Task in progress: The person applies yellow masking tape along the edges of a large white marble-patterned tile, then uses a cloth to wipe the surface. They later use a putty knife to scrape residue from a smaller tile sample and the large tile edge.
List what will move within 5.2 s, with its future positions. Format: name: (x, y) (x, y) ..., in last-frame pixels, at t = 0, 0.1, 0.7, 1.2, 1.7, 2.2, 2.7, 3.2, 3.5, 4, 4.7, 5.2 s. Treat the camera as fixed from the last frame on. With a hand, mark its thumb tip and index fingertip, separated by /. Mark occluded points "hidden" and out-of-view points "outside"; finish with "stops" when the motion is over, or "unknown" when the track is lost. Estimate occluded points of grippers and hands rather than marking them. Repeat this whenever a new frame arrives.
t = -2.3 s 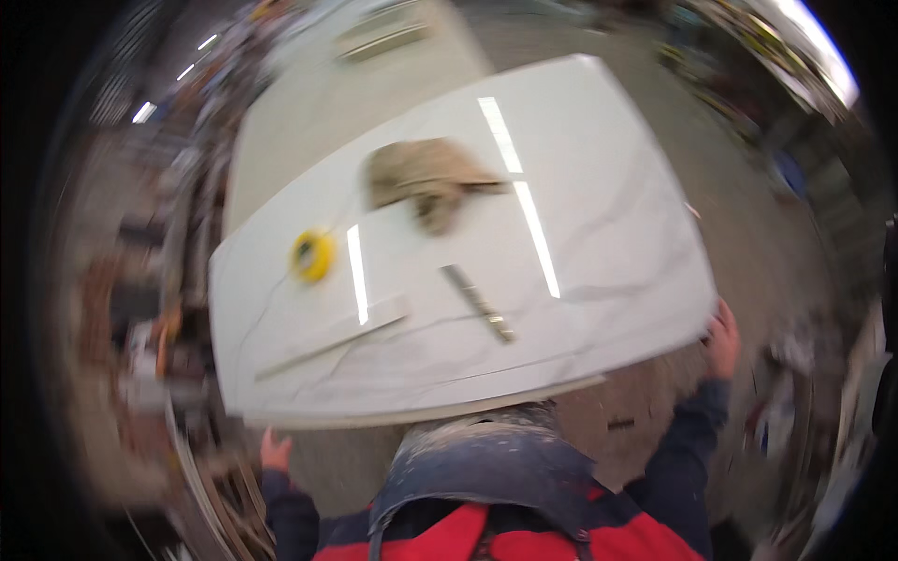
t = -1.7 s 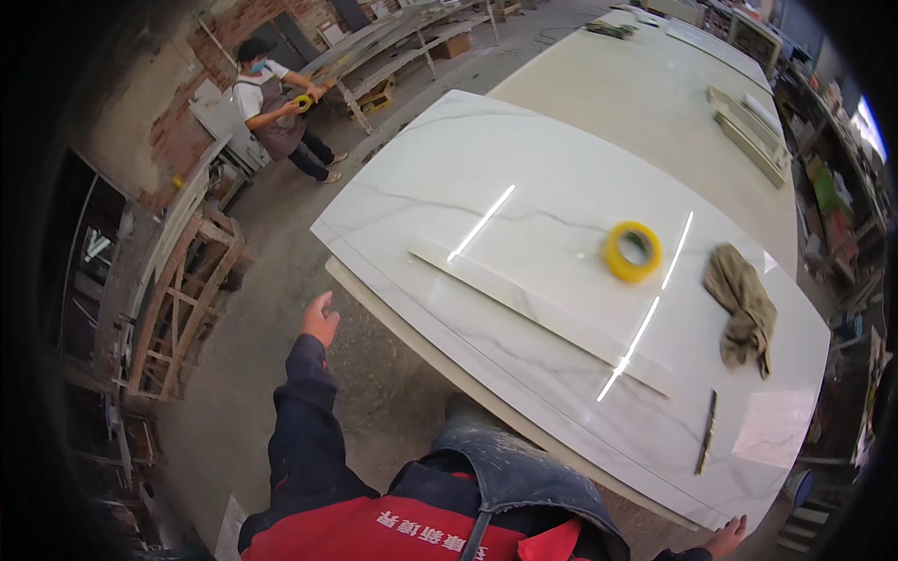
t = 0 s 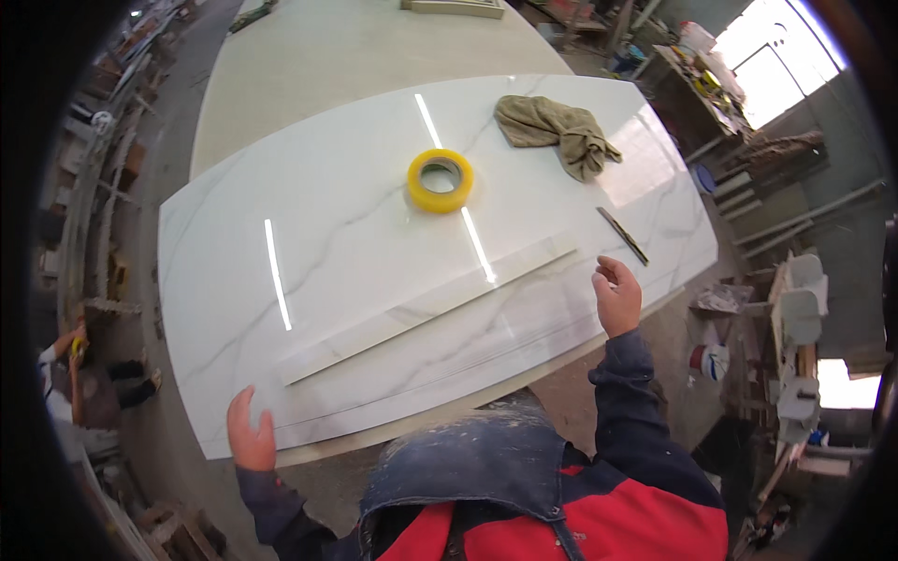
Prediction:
yellow tape roll: (441, 180) (441, 180) (439, 183) (265, 448) (194, 495) (237, 477) (537, 381) (539, 368) (533, 368) (504, 377) (473, 382) (468, 384)
left hand: (263, 415)/(250, 388) (296, 388)/(286, 357) (398, 502)/(371, 491) (324, 459)/(294, 437) (240, 458)/(236, 447) (204, 454)/(207, 456) (198, 430)/(202, 434) (201, 429)/(205, 433) (201, 428)/(205, 434) (200, 432)/(205, 433) stops
right hand: (596, 278)/(601, 260) (552, 253)/(551, 228) (434, 201)/(415, 191) (314, 346)/(322, 339) (254, 444)/(263, 432) (324, 460)/(306, 414) (575, 365)/(583, 353) (572, 353)/(582, 342) (568, 351)/(579, 341) (538, 363)/(558, 346) (504, 371)/(528, 359) (497, 368)/(515, 365)

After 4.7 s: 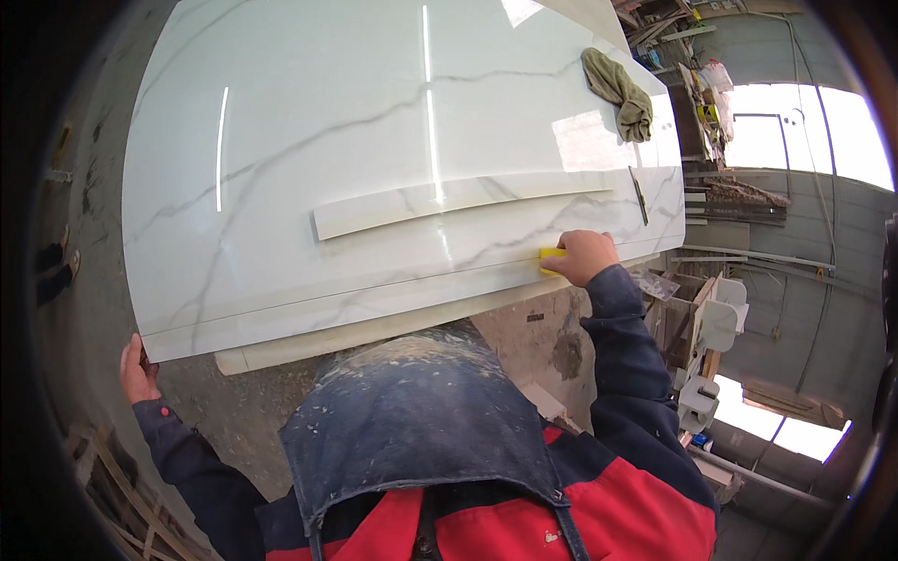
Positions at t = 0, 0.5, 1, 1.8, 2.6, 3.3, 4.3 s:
yellow tape roll: (556, 261) (552, 262) (544, 258) (549, 258) (560, 258) (576, 253) (676, 238)
left hand: (134, 334)/(139, 338) (134, 338)/(144, 341) (239, 262)/(185, 246) (135, 273)/(105, 269) (447, 213)/(416, 187) (448, 217)/(431, 188) (519, 208)/(505, 192)
right hand: (547, 264)/(565, 258) (538, 260)/(552, 261) (539, 252)/(558, 250) (546, 247)/(565, 247) (559, 260)/(557, 236) (582, 261)/(577, 246) (679, 239)/(678, 237)

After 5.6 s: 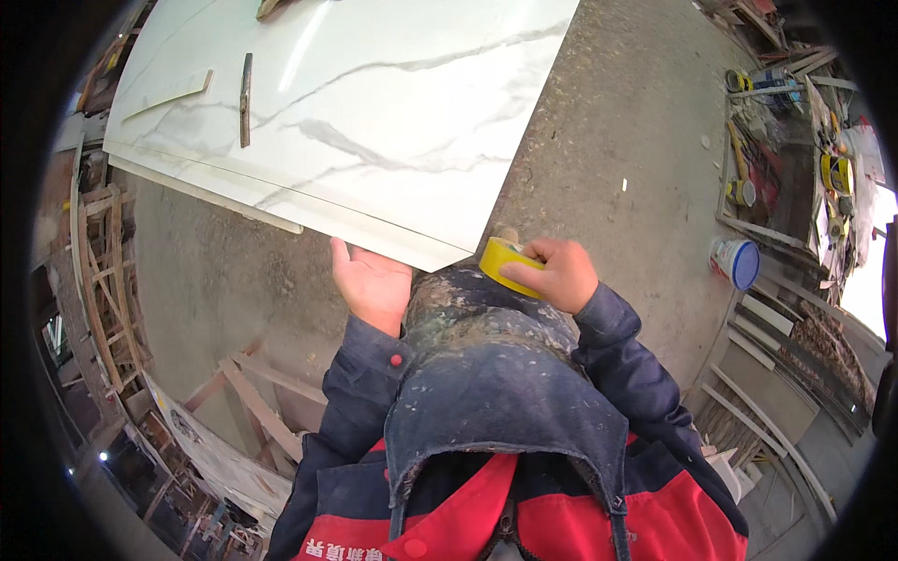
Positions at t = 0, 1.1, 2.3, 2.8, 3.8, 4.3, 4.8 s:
yellow tape roll: (511, 265) (513, 264) (520, 258) (557, 277) (536, 271) (514, 265) (514, 268)
left hand: (335, 234)/(371, 205) (337, 233)/(372, 200) (196, 165)/(178, 173) (208, 116)/(191, 119) (282, 119)/(250, 95) (473, 186)/(438, 129) (562, 240)/(550, 174)
right hand: (509, 271)/(532, 268) (510, 268)/(533, 266) (507, 260)/(531, 261) (542, 277)/(569, 281) (526, 271)/(551, 271) (510, 264)/(531, 260) (504, 260)/(509, 242)

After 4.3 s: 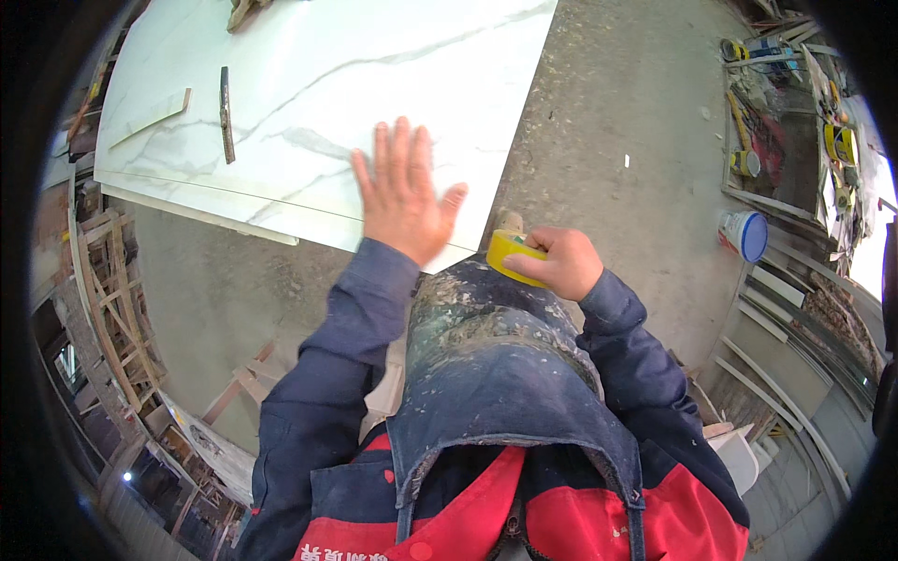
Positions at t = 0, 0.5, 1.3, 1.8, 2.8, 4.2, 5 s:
yellow tape roll: (516, 258) (522, 263) (529, 270) (520, 268) (520, 84) (438, 70) (438, 70)
metal utility knife: (226, 115) (226, 115) (285, 138) (444, 254) (320, 294) hidden (565, 311)
left hand: (464, 183)/(421, 128) (563, 234)/(545, 166) (285, 133)/(281, 141) (431, 276)/(415, 271) (321, 304)/(323, 298) unknown
right hand: (511, 262)/(534, 254) (505, 256)/(509, 235) (517, 258)/(511, 250) (508, 254)/(502, 247) (505, 145)/(477, 126) (496, 263)/(497, 258) (527, 305)/(533, 292)

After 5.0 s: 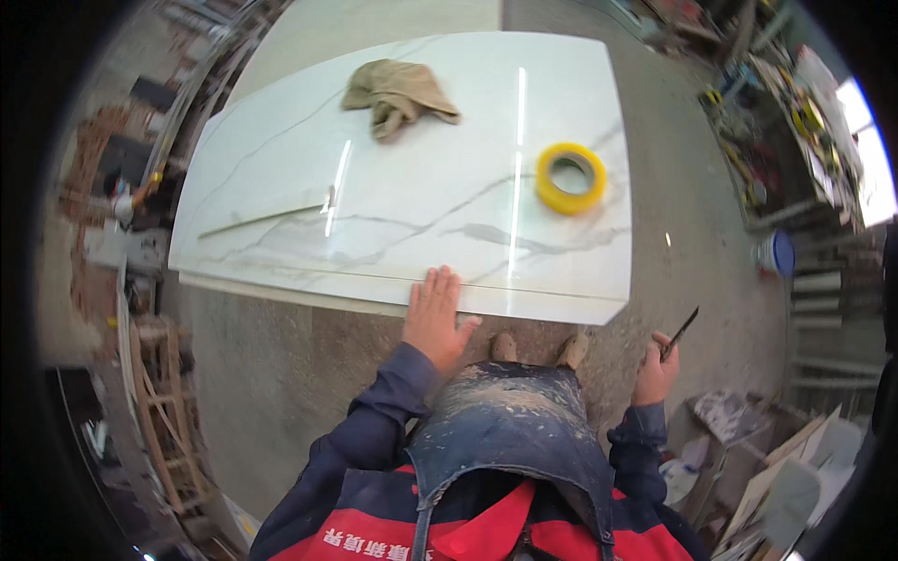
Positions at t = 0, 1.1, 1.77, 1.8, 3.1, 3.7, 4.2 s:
yellow tape roll: (570, 178) (570, 177) (705, 342) (703, 360) (564, 381) (557, 373) (554, 384)
metal utility knife: (676, 338) (462, 176) stops
left hand: (473, 318)/(453, 274) (485, 302)/(440, 268) (643, 353)/(661, 305) (649, 356)/(669, 311) (580, 251)/(577, 235) (628, 228)/(639, 192) (607, 361)/(631, 330)
right hand: (647, 347)/(648, 336) (581, 194)/(557, 169) (707, 332)/(716, 315) (712, 357)/(720, 342) (560, 392)/(582, 369) (552, 387)/(573, 366) (555, 380)/(575, 358)

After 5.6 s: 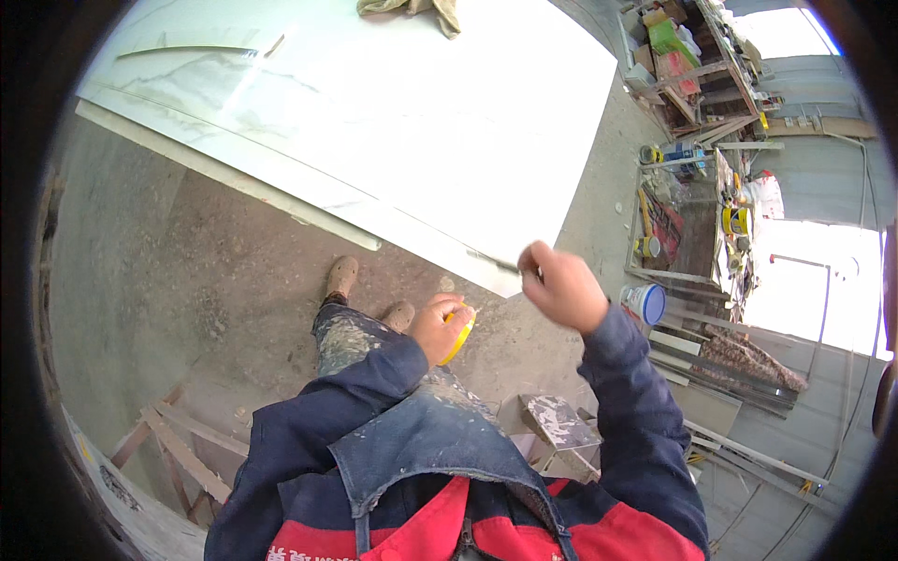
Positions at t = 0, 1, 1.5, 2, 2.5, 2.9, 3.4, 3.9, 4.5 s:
yellow tape roll: (455, 334) (404, 316) (248, 246) (202, 251) (207, 246) (206, 246) (208, 244) (218, 246) (218, 246)
metal utility knife: (508, 266) (445, 307) (281, 224) (213, 252) (211, 253) (210, 259) (214, 252) (227, 213) (231, 161)
left hand: (470, 311)/(465, 311) (405, 304)/(408, 284) (248, 189)/(254, 194) (257, 102)/(263, 98) (292, 142)/(321, 99) (327, 101)/(352, 69) (209, 186)/(215, 154) (233, 186)/(238, 199) (236, 188)/(243, 198)
right hand: (529, 276)/(529, 265) (395, 346)/(409, 329) (233, 279)/(264, 273) (187, 267)/(211, 269) (190, 260)/(211, 261) (188, 263)/(209, 260) (193, 264)/(212, 250) (227, 253)/(247, 258) (254, 182)/(275, 183)

